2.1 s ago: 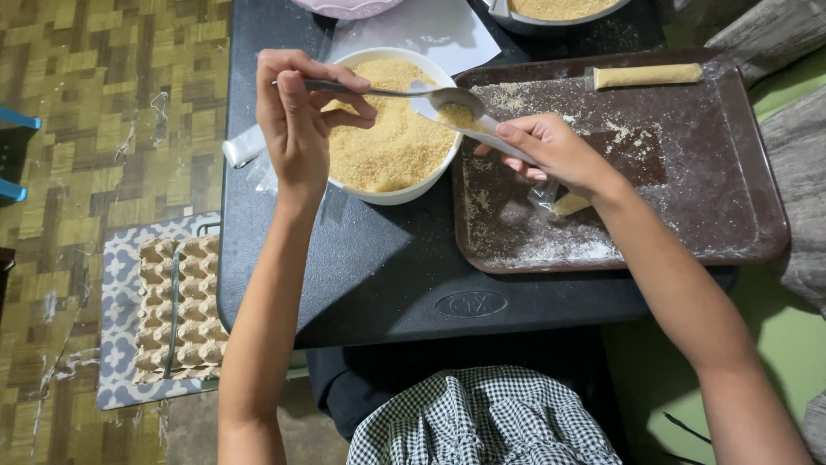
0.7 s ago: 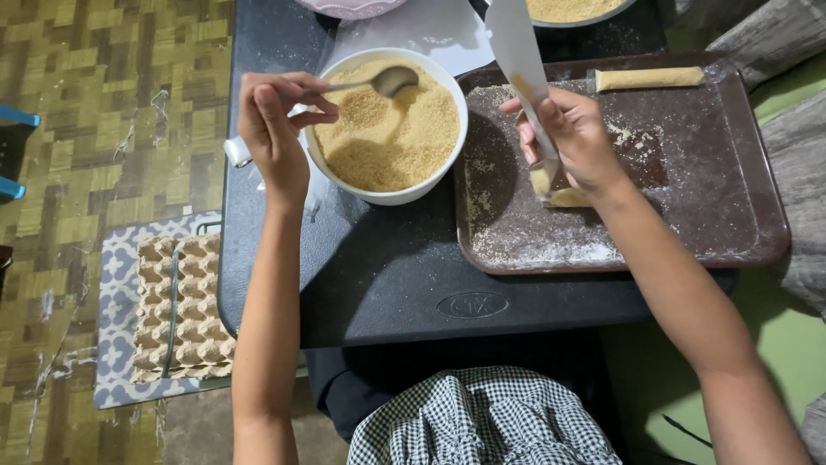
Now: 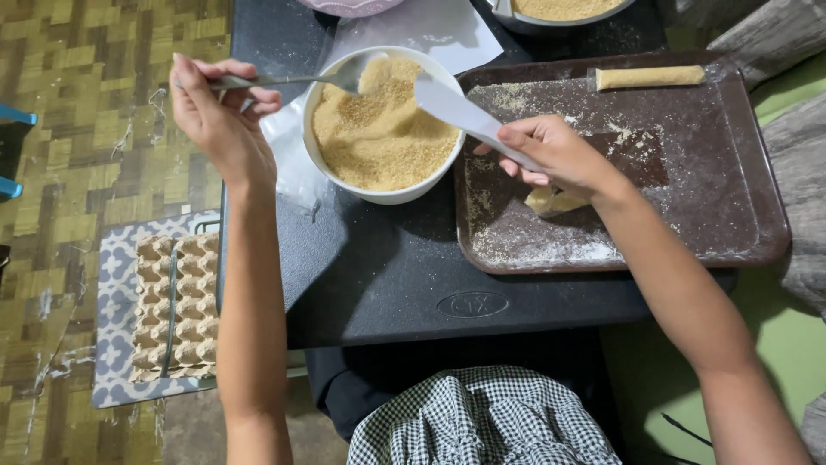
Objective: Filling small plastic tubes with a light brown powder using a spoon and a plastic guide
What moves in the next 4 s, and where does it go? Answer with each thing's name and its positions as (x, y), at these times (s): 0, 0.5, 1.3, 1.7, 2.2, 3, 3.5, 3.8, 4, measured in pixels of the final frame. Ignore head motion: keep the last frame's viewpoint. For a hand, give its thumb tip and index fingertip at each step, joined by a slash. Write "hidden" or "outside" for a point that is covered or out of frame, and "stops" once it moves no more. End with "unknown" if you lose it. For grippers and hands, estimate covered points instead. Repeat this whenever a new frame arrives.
metal spoon: (290, 80) (379, 86) (409, 79) (326, 36) (312, 72) (337, 94) (342, 103) (305, 89) (293, 83)
white plastic funnel guide: (475, 120) (480, 133) (496, 116) (502, 86) (537, 65) (738, 40) (482, 95) (462, 123) (456, 131)
clear plastic tube with powder: (547, 201) (549, 204) (547, 203) (545, 201) (544, 192) (616, 183) (568, 194) (558, 200) (554, 202)
left hand: (183, 64)/(219, 69) (270, 46)/(302, 65) (287, 78)/(324, 76) (183, 71)/(224, 58) (213, 86)/(249, 80) (255, 93)/(286, 91) (263, 84)/(295, 94) (213, 81)/(249, 83) (187, 85)/(224, 86)
right hand: (500, 137)/(479, 152) (495, 143)/(477, 163) (506, 128)/(487, 147) (522, 121)/(495, 133) (537, 119)/(510, 116) (772, 27)/(703, 14) (512, 112)/(492, 125) (488, 142)/(472, 151) (484, 148)/(469, 157)

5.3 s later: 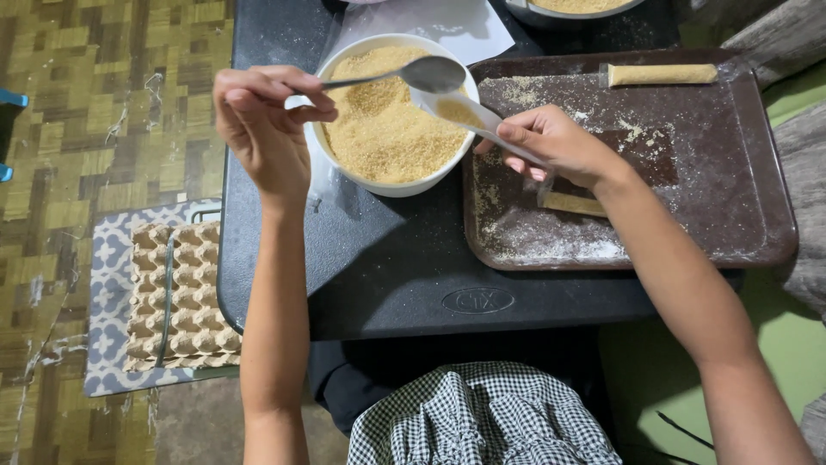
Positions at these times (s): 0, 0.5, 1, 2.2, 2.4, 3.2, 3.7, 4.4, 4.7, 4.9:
metal spoon: (374, 78) (285, 43) (292, 49) (316, 64) (323, 67) (352, 94) (327, 92) (348, 93) (377, 99) (384, 99)
white plastic funnel guide: (474, 118) (502, 71) (610, 23) (804, 24) (824, 48) (611, 10) (471, 94) (466, 128) (472, 129) (476, 129)
clear plastic tube with powder: (563, 201) (565, 192) (578, 172) (646, 115) (664, 119) (638, 182) (564, 177) (561, 188) stops
left hand: (236, 94)/(277, 91) (164, 89)/(198, 74) (179, 82)/(214, 72) (204, 78)/(239, 72) (213, 76)/(251, 72) (263, 77)/(301, 86) (227, 68)/(262, 79) (231, 82)/(270, 89) (269, 86)/(303, 92) (272, 87)/(310, 95)
right hand: (496, 134)/(479, 152) (523, 109)/(496, 116) (585, 62)/(571, 61) outside/(810, 4) outside (628, 39)/(599, 47) (499, 113)/(482, 132) (489, 138)/(477, 159) (489, 138)/(477, 160) (487, 126)/(482, 158)

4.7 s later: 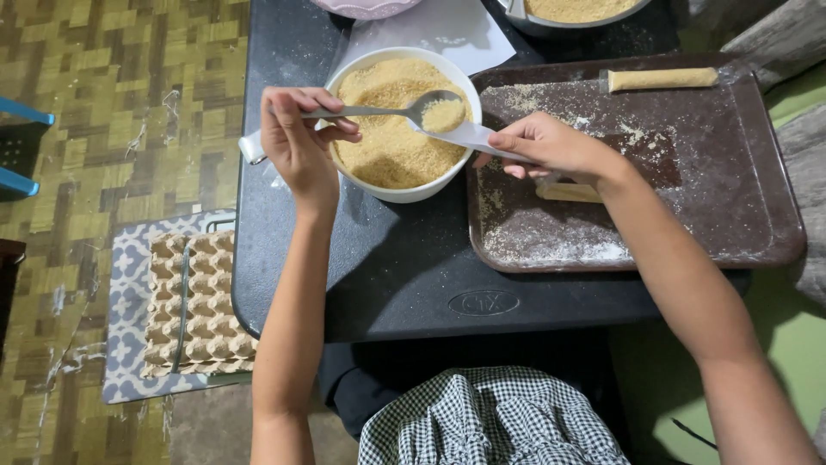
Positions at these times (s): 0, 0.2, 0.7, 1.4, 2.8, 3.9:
metal spoon: (381, 111) (387, 111) (386, 106) (279, 68) (319, 84) (326, 92)
white plastic funnel guide: (474, 137) (477, 137) (471, 131) (487, 76) (545, 54) (585, 39)
clear plastic tube with powder: (563, 191) (564, 192) (563, 192) (561, 179) (561, 174) (564, 172)
left hand: (280, 101)/(311, 106) (283, 102)/(318, 109) (263, 116)/(310, 113) (170, 121)/(200, 106) (204, 103)/(239, 96) (212, 103)/(247, 100)
right hand: (490, 145)/(479, 166) (487, 134)/(484, 165) (485, 133)/(498, 172) (507, 107)/(489, 122) (505, 121)/(502, 114) (553, 120)/(543, 106)

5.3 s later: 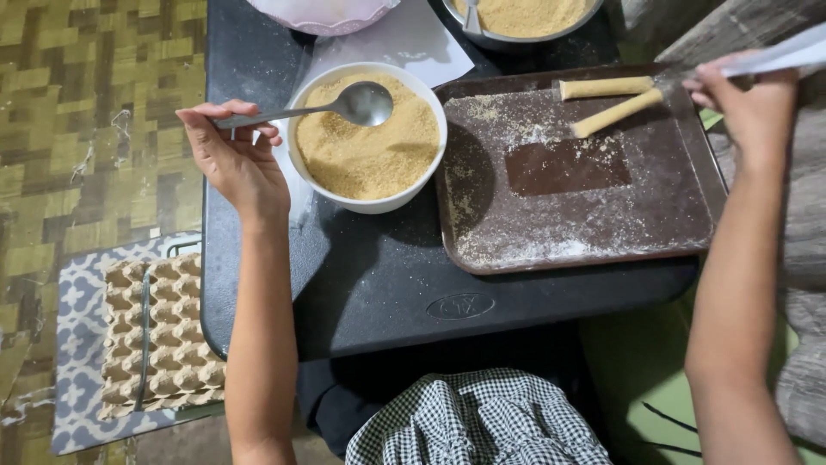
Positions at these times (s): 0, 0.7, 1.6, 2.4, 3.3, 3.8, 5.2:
metal spoon: (303, 112) (308, 112) (305, 113) (300, 114) (313, 136) (311, 143) (311, 143)
white plastic funnel guide: (781, 57) (688, 80) (783, 53) (712, 13) (512, 122) (524, 120) (413, 195)
left hand: (187, 117)/(225, 115) (192, 117)/(230, 115) (194, 116)/(231, 116) (183, 117)/(224, 115) (255, 120)/(268, 112) (316, 200)/(292, 202) (380, 378)/(387, 372)
right hand: (701, 69)/(714, 62) (629, 119)/(649, 110) (699, 73)/(712, 58) (673, 34)/(675, 23) (501, 121)/(490, 136) (503, 123)/(496, 137) (387, 205)/(363, 196)

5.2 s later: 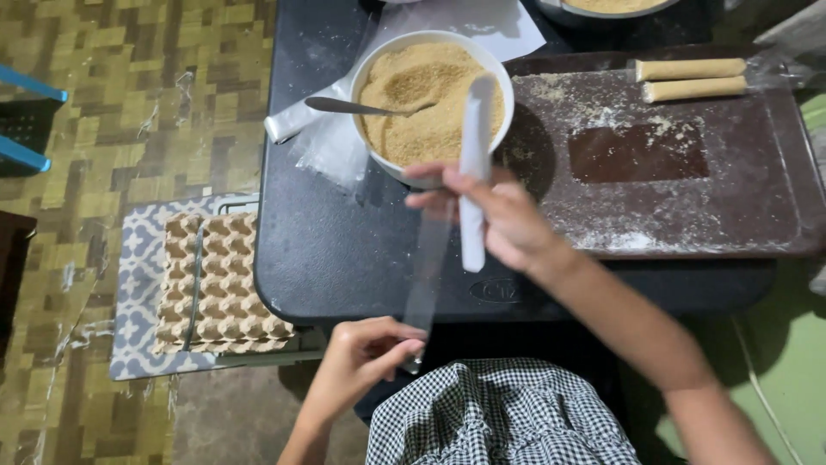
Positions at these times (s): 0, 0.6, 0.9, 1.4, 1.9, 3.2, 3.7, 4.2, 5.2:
white plastic funnel guide: (475, 168) (647, 34) (613, 42) (512, 19) (500, 29) (503, 36) (529, 21) (583, 36) (736, 25)
empty clear plastic tube: (426, 278) (600, 207) (599, 215) (579, 200) (577, 202) (572, 203) (586, 175) (589, 80) (623, 178)
left hand: (419, 347)/(426, 342) (555, 202)/(549, 174) (604, 74)/(606, 28) (515, 11)/outside (515, 30)/(494, 6) (543, 38)/(533, 55) (543, 43)/(574, 19) (597, 28)/(610, 10) (343, 13)/(376, 8)
right hand: (448, 175)/(423, 165) (583, 69)/(592, 7) (568, 87)/(562, 29) (554, 123)/(560, 42) (556, 121)/(557, 44) (559, 109)/(549, 88) (577, 87)/(564, 65) (650, 31)/outside (758, 7)/(714, 32)

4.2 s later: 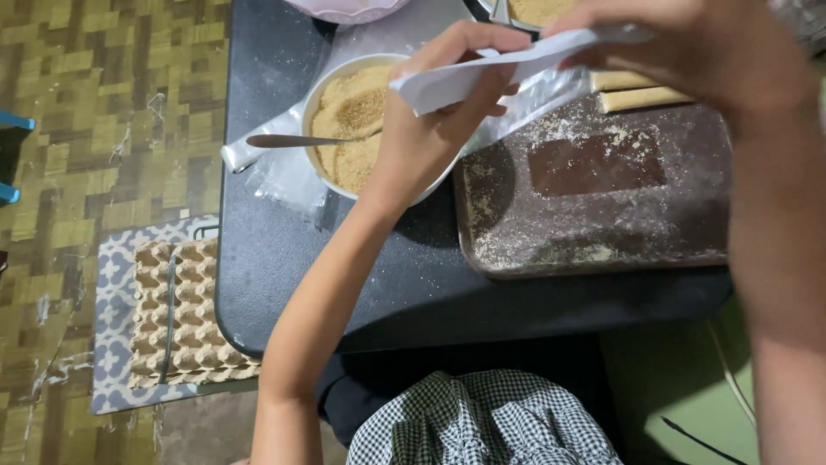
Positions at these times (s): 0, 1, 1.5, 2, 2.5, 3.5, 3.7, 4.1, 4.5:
metal spoon: (318, 141) (318, 141) (318, 141) (318, 141) (318, 141) (299, 98) (286, 97) (302, 94) (342, 100)
white plastic funnel guide: (510, 67) (661, 49) (656, 37) (554, 64) (513, 95) (464, 117) (464, 120) (456, 134) (453, 137)
empty clear plastic tube: (529, 103) (569, 200) (590, 218) (597, 236) (624, 164) (610, 175) (622, 192) hidden hidden
left hand: (506, 69)/(521, 48) (259, 59)/(292, 52) (578, 257)/(577, 224) (549, 413)/(553, 380) (226, 165)/(238, 162) (231, 73)/(255, 66) (209, 78)/(239, 69) (212, 74)/(236, 70) (265, 80)/(290, 73)
right hand: (583, 54)/(559, 25) (679, 31)/(641, 56) (689, 26)/(642, 31) (575, 75)/(539, 95) (551, 102)/(539, 99) (502, 126)/(495, 142) (501, 127)/(497, 139) (486, 139)/(480, 153) (482, 139)/(482, 162)

